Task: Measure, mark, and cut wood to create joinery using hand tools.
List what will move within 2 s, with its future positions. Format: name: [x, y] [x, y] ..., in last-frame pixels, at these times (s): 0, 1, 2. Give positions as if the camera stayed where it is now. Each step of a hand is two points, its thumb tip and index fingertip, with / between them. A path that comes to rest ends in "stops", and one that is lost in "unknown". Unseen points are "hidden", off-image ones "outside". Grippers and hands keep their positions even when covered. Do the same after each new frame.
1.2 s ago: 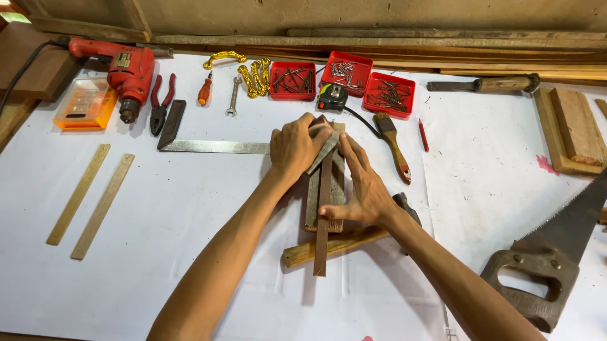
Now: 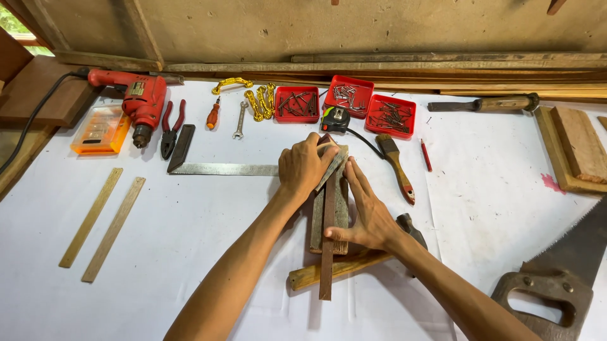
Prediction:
flat gray sanding block: [330, 169] [329, 175] [325, 187]
left hand: [339, 150]/[319, 151] [341, 157]/[321, 153] [335, 167]/[314, 165]

